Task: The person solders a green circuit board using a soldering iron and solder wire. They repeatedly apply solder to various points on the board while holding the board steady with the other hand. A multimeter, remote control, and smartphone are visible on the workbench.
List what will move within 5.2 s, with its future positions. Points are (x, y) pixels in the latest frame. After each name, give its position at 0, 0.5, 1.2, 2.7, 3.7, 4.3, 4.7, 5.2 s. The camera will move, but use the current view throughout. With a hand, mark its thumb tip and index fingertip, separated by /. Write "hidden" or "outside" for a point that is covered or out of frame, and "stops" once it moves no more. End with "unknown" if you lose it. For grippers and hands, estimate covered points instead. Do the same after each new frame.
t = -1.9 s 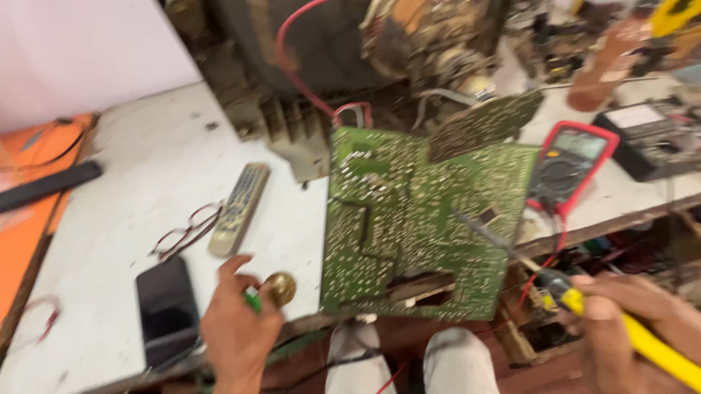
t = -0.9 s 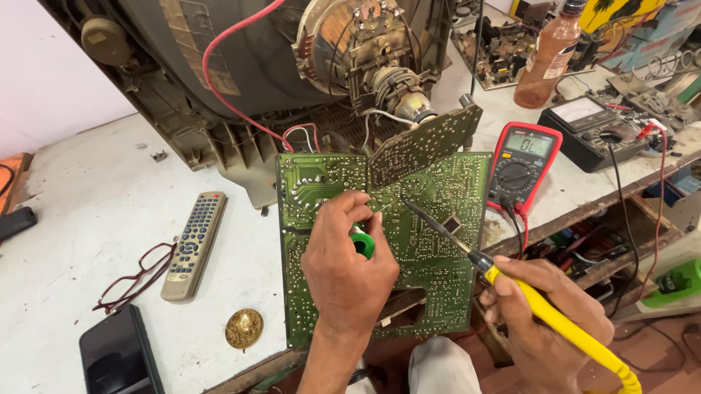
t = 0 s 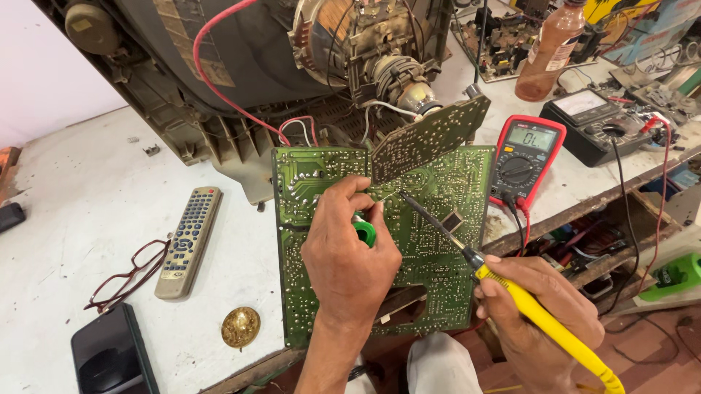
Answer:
yellow soldering iron: (490, 277) (488, 277) (481, 286) (507, 261) (518, 256) (512, 255) (510, 254) (517, 254)
right hand: (490, 273)/(498, 256) (487, 275)/(495, 258) (471, 288)/(485, 268) (524, 259)/(512, 246) (547, 252)/(524, 240) (538, 252)/(516, 240) (536, 251)/(515, 240) (546, 251)/(522, 240)

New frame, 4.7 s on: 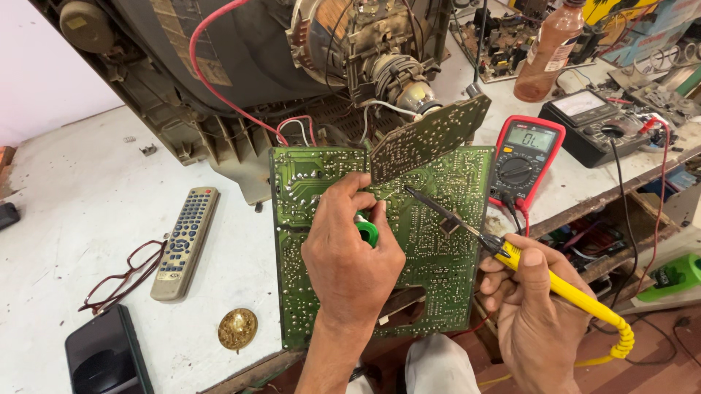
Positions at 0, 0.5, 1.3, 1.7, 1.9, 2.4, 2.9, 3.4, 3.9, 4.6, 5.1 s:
yellow soldering iron: (510, 255) (517, 255) (309, 359) (285, 352) (287, 351) (499, 307) (535, 244) (526, 241) (525, 241) (530, 241) (523, 242)
green solder wire spool: (366, 231) (367, 231) (129, 379) (132, 383) (142, 378) (207, 357) (264, 317) (271, 314) (267, 314) (262, 317) (260, 320)
left hand: (381, 207)/(362, 183) (382, 206)/(363, 186) (161, 327)/(98, 329) (162, 336)/(103, 334) (170, 331)/(114, 330) (237, 310)/(184, 311) (295, 279)/(248, 264) (302, 280)/(255, 261) (299, 281)/(252, 261) (295, 282)/(246, 265) (292, 284)/(243, 267)
right hand: (537, 252)/(515, 241) (546, 252)/(522, 241) (298, 358)/(301, 340) (264, 351)/(270, 333) (266, 347)/(272, 329) (522, 287)/(498, 288) (566, 228)/(537, 229) (554, 224)/(524, 227) (553, 223)/(524, 228) (558, 224)/(529, 226) (550, 223)/(521, 225)

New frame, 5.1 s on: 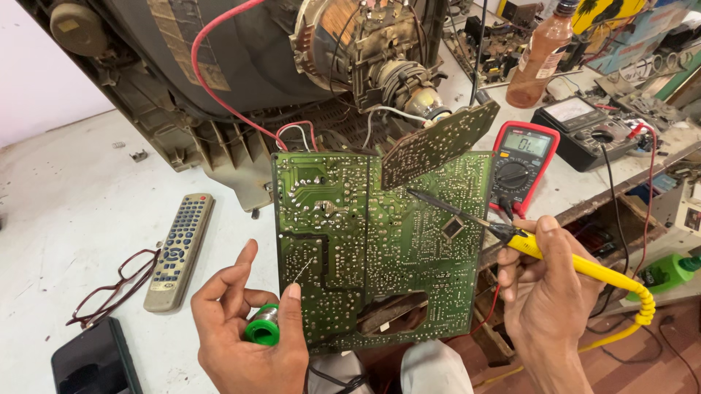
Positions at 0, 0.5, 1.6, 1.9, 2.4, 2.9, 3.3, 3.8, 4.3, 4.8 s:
yellow soldering iron: (525, 243) (530, 246) (533, 221) (541, 222) (538, 223) (537, 210) (537, 188) (560, 184) (547, 197) (540, 197)
green solder wire spool: (263, 327) (260, 328) (256, 332) (253, 335) (251, 337) (256, 335) (258, 333) (261, 328) (267, 326) (261, 329)
left hand: (295, 290)/(245, 273) (292, 293)/(241, 274) (288, 294)/(236, 278) (284, 296)/(234, 280) (281, 300)/(231, 281) (287, 299)/(238, 281) (289, 299)/(241, 278) (291, 294)/(244, 273) (297, 293)/(250, 272) (291, 292)/(243, 272)
right hand: (551, 224)/(522, 226) (558, 229)/(530, 230) (555, 197)/(531, 206) (562, 198)/(537, 204) (559, 201)/(535, 208) (554, 187)/(531, 196) (545, 160)/(527, 173) (571, 157)/(555, 168) (558, 172)/(538, 182) (553, 171)/(532, 181)

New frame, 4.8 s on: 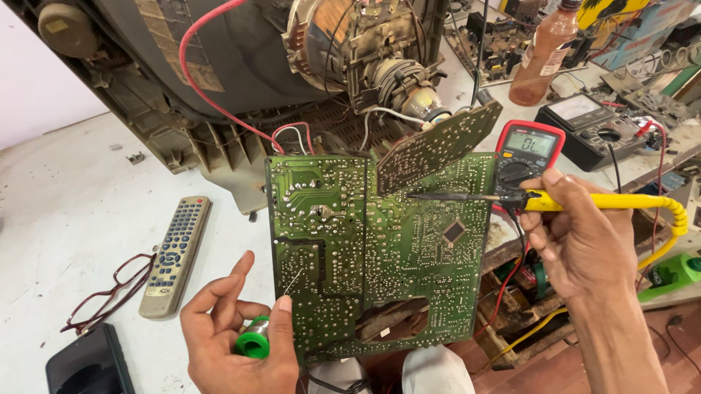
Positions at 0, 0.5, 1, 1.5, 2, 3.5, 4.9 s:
yellow soldering iron: (541, 201) (570, 216) (394, 330) (307, 374) (321, 367) (543, 230) (543, 228)
green solder wire spool: (254, 339) (190, 369) (193, 370) (194, 365) (184, 370) (358, 274) (353, 279)
left hand: (285, 301)/(236, 281) (233, 324)/(186, 312) (211, 350)/(176, 327) (209, 345)/(173, 322) (204, 345)/(160, 328) (382, 239)/(352, 218) (379, 242)/(347, 222)
right hand: (555, 175)/(533, 184) (596, 203)/(572, 213) (402, 314)/(396, 313) (282, 365)/(286, 352) (295, 355)/(300, 345) (570, 211)/(540, 217) (569, 208)/(539, 213)

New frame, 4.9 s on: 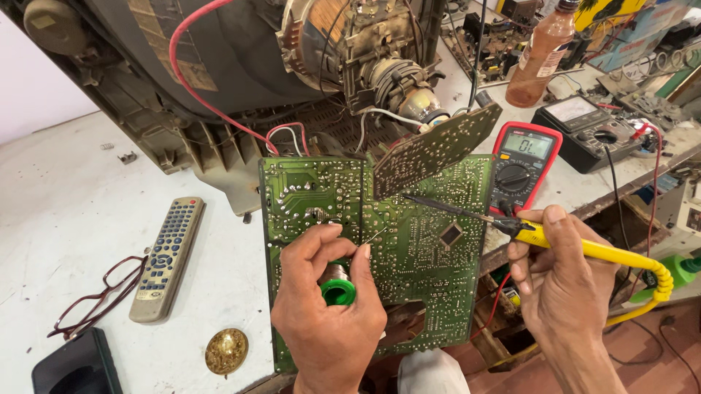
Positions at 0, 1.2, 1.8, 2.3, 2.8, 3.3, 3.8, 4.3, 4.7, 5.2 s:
yellow soldering iron: (532, 233) (532, 244) (528, 249) (529, 250) (530, 250) (531, 247) (535, 242) (535, 229) (559, 226) (674, 207)
green solder wire spool: (336, 287) (326, 288) (324, 288) (323, 289) (323, 290) (321, 292) (317, 296) (321, 296) (292, 312) (195, 284)
left hand: (364, 247)/(330, 227) (354, 250)/(316, 229) (353, 249)/(314, 230) (353, 251)/(313, 232) (354, 250)/(315, 233) (352, 252)/(311, 237) (350, 256)/(307, 240) (353, 257)/(310, 239) (319, 269)/(278, 256) (215, 280)/(185, 260)
right hand: (558, 213)/(529, 218) (534, 246)/(530, 238) (525, 250)/(523, 242) (523, 253)/(524, 244) (528, 251)/(527, 243) (534, 250)/(528, 242) (539, 240)/(530, 235) (548, 217)/(532, 219) (580, 211)/(555, 218) outside/(665, 198)

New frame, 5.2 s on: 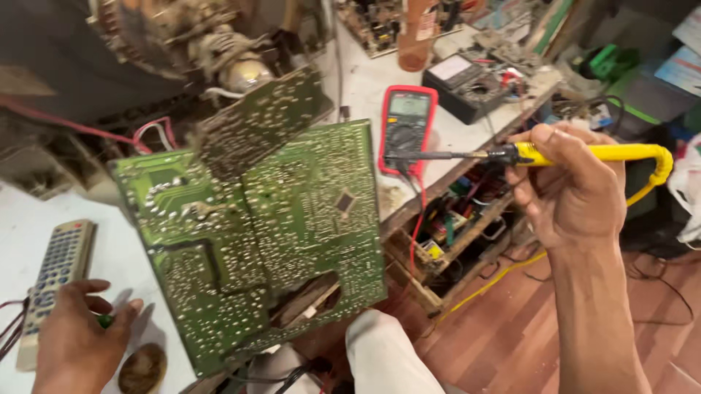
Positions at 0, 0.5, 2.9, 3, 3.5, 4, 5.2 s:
yellow soldering iron: (532, 154) (664, 153) (320, 336) (245, 375) outside (361, 300) (418, 212)
pink and purple toothbrush: hidden hidden outside outside outside outside (259, 275)
left hand: (132, 310)/(90, 297) (222, 302)/(188, 285) outside outside outside outside (249, 335)/(233, 317)
right hand: (550, 135)/(525, 148) (695, 127)/(656, 141) (333, 332)/(336, 311) (244, 367)/(248, 348) (148, 391)/(155, 376) (371, 282)/(367, 284) (428, 196)/(418, 194)

